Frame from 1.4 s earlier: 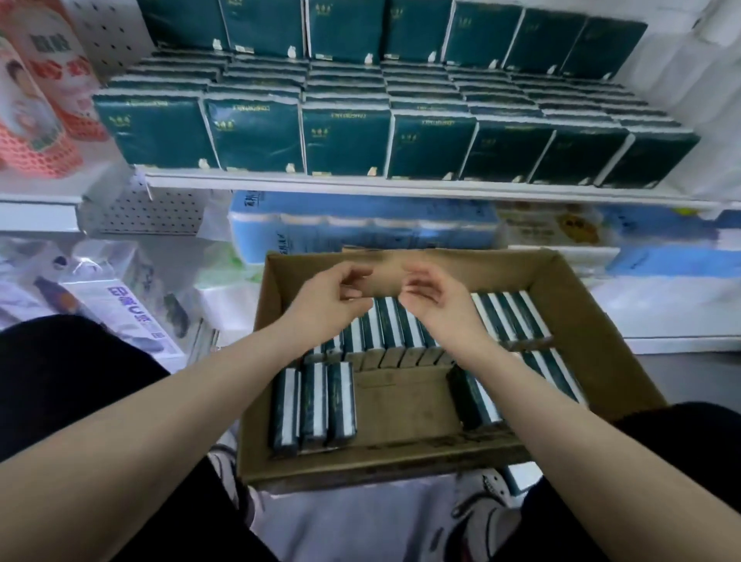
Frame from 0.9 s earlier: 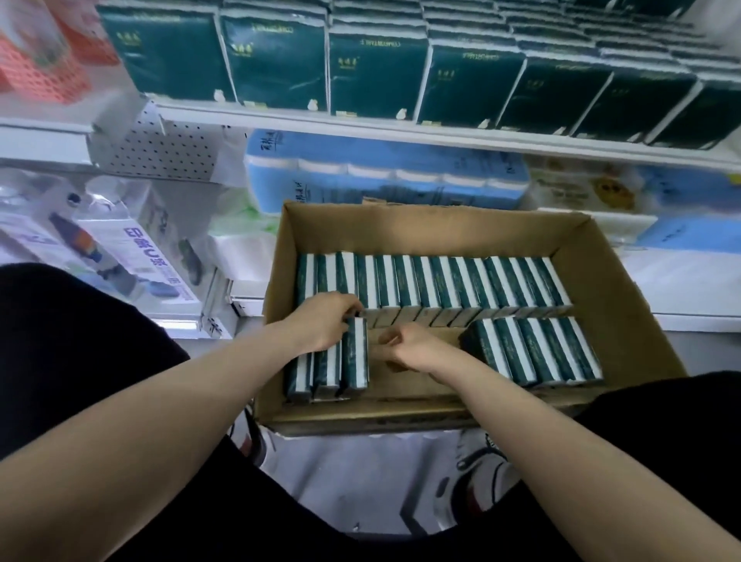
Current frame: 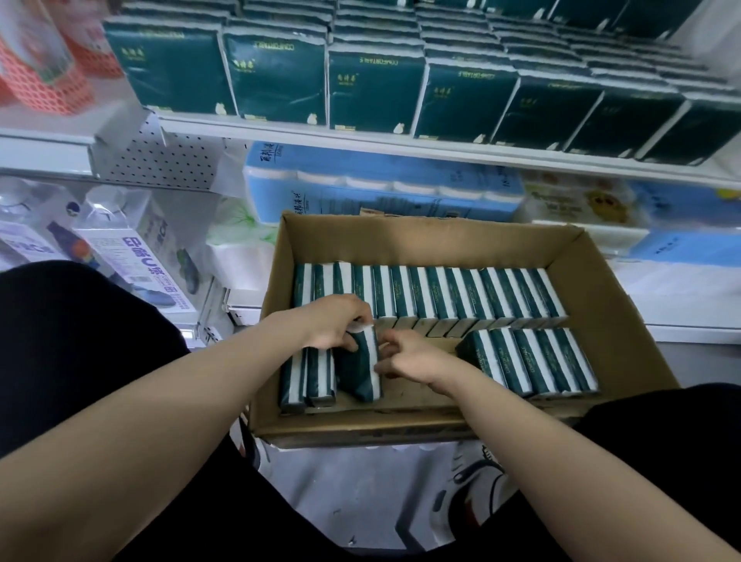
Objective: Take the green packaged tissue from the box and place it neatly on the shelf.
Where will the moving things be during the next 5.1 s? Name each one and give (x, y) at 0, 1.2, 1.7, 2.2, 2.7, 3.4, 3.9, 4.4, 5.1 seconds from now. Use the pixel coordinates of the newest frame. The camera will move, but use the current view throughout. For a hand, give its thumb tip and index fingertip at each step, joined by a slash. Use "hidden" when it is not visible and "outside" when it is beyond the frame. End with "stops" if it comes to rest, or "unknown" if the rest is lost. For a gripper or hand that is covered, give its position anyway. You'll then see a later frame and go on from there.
green tissue pack: (359, 364) outside outside outside outside outside stops
green tissue pack: (321, 377) (321, 377) (321, 377) (321, 377) (321, 377) (321, 377) (321, 377) (371, 366) (396, 364)
left hand: (357, 345)/(368, 323) outside outside outside outside (459, 16)/outside (406, 268)/(414, 253) (351, 363)/(343, 355) (387, 343)/(370, 331)
right hand: (375, 372)/(366, 348) outside outside outside outside (516, 22)/outside (441, 252)/(435, 228) (403, 346)/(400, 340) (403, 348)/(400, 346)

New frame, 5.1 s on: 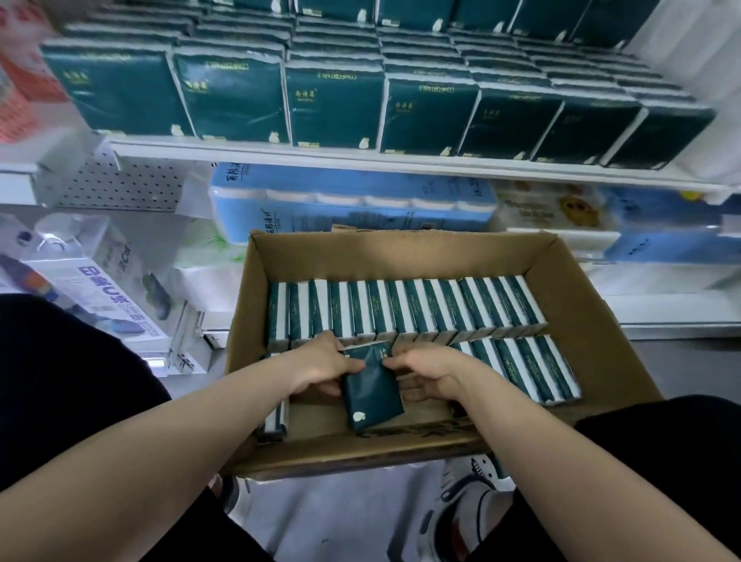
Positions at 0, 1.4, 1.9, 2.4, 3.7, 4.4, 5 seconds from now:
green tissue pack: (373, 386) (482, 8) (510, 0) (494, 0) stops
green tissue pack: (463, 350) (463, 350) (463, 350) (463, 350) (463, 350) (473, 376) (466, 369)
left hand: (365, 362)/(348, 350) outside (480, 11)/outside (482, 18)/outside (494, 169)/(510, 145) (447, 361)/(452, 345) (441, 364)/(445, 332)
right hand: (382, 366)/(379, 364) outside outside (528, 2)/outside (534, 172)/(534, 154) (475, 354)/(478, 353) (465, 365)/(467, 336)

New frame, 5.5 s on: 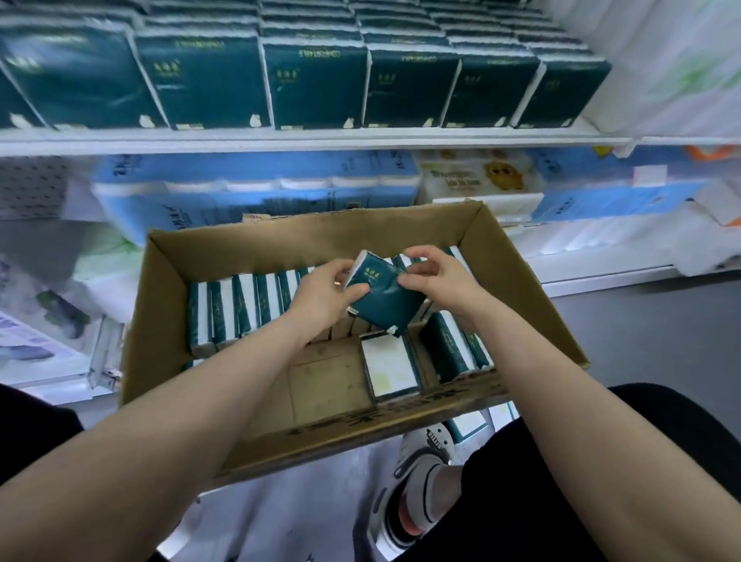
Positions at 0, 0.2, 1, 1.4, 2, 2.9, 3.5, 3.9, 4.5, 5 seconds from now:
green tissue pack: (384, 292) (380, 266) outside outside outside outside stops
green tissue pack: (389, 365) (389, 365) (389, 365) (389, 365) (389, 365) (389, 365) (389, 365) (389, 365) (394, 360) (399, 341)
left hand: (367, 285)/(361, 264) (354, 260)/(345, 238) outside outside outside outside (420, 239)/(431, 218) (376, 332)/(377, 320) (375, 363)/(379, 346) (382, 327)/(381, 298)
right hand: (400, 277)/(401, 256) (412, 255)/(420, 252) outside outside outside outside (446, 242)/(444, 222) (405, 321)/(402, 321) (377, 346)/(391, 355) (408, 329)/(395, 309)

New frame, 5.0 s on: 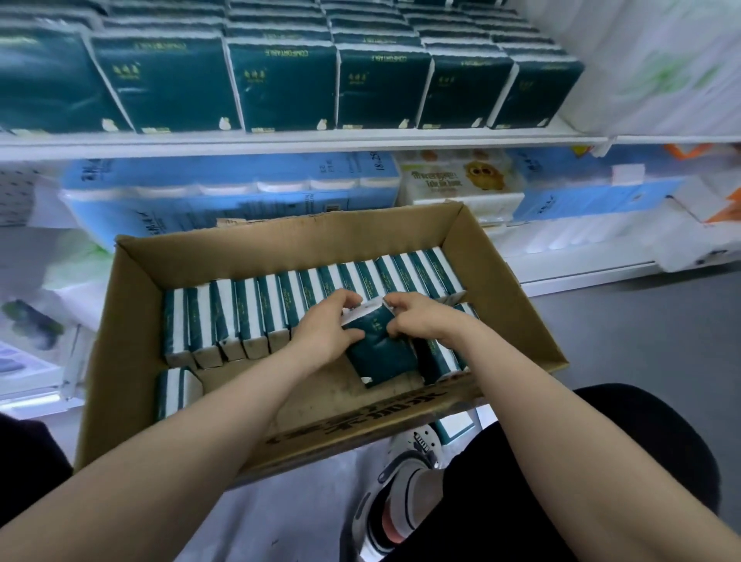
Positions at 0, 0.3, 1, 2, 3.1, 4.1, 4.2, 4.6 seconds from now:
green tissue pack: (380, 344) (375, 293) (435, 120) outside outside outside stops
left hand: (362, 331)/(361, 301) (347, 282)/(341, 264) (395, 117)/(391, 82) outside outside (451, 145)/(461, 115) (436, 189)/(445, 163) (407, 307)/(412, 291)
right hand: (388, 332)/(376, 312) (402, 271)/(405, 261) (481, 115)/(484, 107) outside outside (488, 170)/(493, 137) (471, 210)/(476, 180) (431, 312)/(434, 298)

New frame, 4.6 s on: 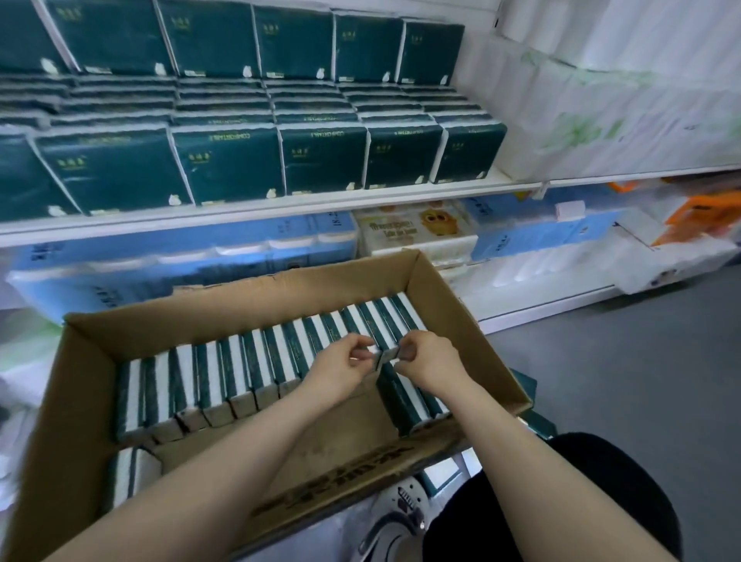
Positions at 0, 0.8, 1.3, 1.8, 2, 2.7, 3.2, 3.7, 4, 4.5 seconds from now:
green tissue pack: (401, 400) (394, 386) (364, 347) (285, 290) (239, 254) outside outside outside stops
left hand: (370, 358)/(374, 341) (368, 381)/(378, 357) (337, 332)/(335, 302) (252, 278)/(253, 252) (203, 242)/(197, 214) outside outside outside outside outside
right hand: (396, 361)/(398, 345) (401, 383)/(397, 352) (382, 329)/(370, 316) (317, 284)/(325, 273) (283, 253)/(291, 243) outside outside outside outside outside

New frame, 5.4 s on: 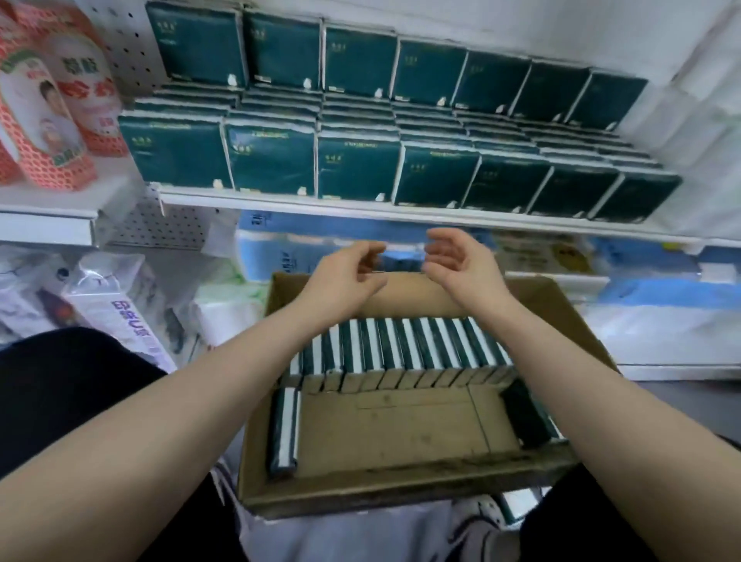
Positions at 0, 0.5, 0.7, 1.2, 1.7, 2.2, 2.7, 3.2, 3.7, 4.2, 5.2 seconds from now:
green tissue pack: (410, 350) (410, 350) (416, 337) (412, 340) (433, 322) (420, 292) (383, 124) (300, 44) (281, 48) (281, 45) (287, 55)
left hand: (383, 278)/(384, 247) (400, 358)/(412, 341) (383, 364)/(410, 349) (373, 362)/(396, 353) (403, 325)/(390, 296) (390, 293)/(383, 266) (351, 133)/(331, 99) (271, 61)/(257, 26) (267, 67)/(240, 35) (271, 73)/(260, 62) (399, 270)/(407, 247)
right hand: (423, 270)/(426, 238) (429, 353)/(425, 337) (411, 366)/(415, 348) (410, 364)/(424, 359) (463, 310)/(457, 310) (453, 286)/(451, 283) (415, 122)/(414, 135) (336, 37)/(350, 15) (312, 47)/(312, 16) (319, 62)/(316, 8) (436, 267)/(436, 244)

